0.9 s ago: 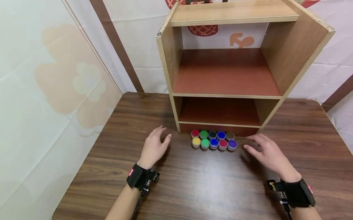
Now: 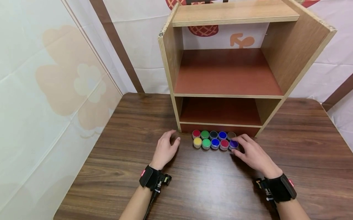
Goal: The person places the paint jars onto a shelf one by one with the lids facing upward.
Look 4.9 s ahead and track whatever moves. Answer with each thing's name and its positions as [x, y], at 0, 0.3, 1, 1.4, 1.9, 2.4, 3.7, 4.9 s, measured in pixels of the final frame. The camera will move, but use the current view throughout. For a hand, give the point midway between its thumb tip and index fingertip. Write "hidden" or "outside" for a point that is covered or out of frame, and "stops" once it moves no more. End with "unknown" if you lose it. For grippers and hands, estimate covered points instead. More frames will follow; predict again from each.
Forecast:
purple paint jar: [233, 145] [233, 145] [233, 145] [233, 145] [234, 146] [235, 146] [230, 135] [184, 101]
left hand: [170, 134] [169, 130] [172, 128] [172, 123] [173, 118] [174, 121] stops
right hand: [225, 146] [224, 145] [225, 146] [224, 146] [224, 147] [225, 147] [220, 136] [175, 103]

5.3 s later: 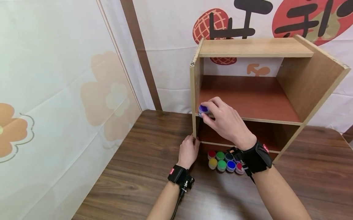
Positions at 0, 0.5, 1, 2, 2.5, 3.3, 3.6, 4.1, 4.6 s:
right hand: [195, 112] [193, 108] [193, 106] [193, 105] [197, 105] [217, 120] [227, 137] [234, 160] [234, 164]

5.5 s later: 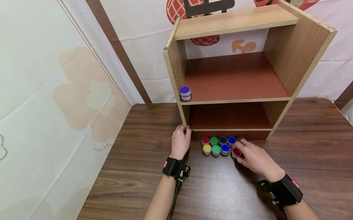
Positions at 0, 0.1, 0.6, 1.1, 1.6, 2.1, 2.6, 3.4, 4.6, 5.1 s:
red paint jar: [236, 152] [236, 152] [236, 152] [236, 149] [233, 141] [221, 129] [211, 115] [210, 98] [209, 93] [209, 93]
right hand: [227, 153] [227, 154] [227, 153] [227, 150] [223, 143] [212, 131] [202, 116] [200, 99] [199, 93] [199, 93]

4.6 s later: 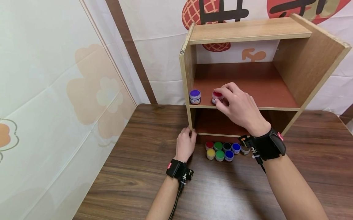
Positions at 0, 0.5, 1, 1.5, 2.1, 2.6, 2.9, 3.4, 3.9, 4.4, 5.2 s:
blue paint jar: [229, 156] [229, 156] [229, 156] [229, 156] [229, 156] [229, 156] [230, 155] [229, 156] [230, 156] [231, 156] [234, 149]
right hand: [209, 97] [209, 97] [212, 98] [217, 106] [221, 134] [220, 153] [219, 154] [219, 155] [219, 156] [220, 155] [222, 148]

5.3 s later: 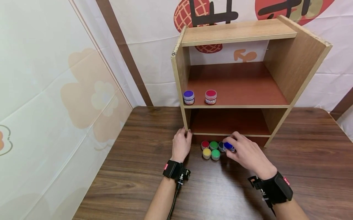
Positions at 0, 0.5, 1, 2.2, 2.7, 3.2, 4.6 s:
blue paint jar: [228, 147] [229, 143] [229, 136] [232, 116] [234, 109] [234, 105] [234, 97]
right hand: [218, 146] [218, 143] [219, 136] [223, 116] [224, 110] [223, 105] [224, 97]

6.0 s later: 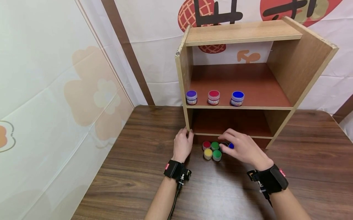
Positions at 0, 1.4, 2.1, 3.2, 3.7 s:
light green paint jar: [217, 155] [217, 156] [217, 156] [220, 153] [225, 147]
right hand: [213, 143] [208, 156] [207, 156] [211, 152] [216, 147]

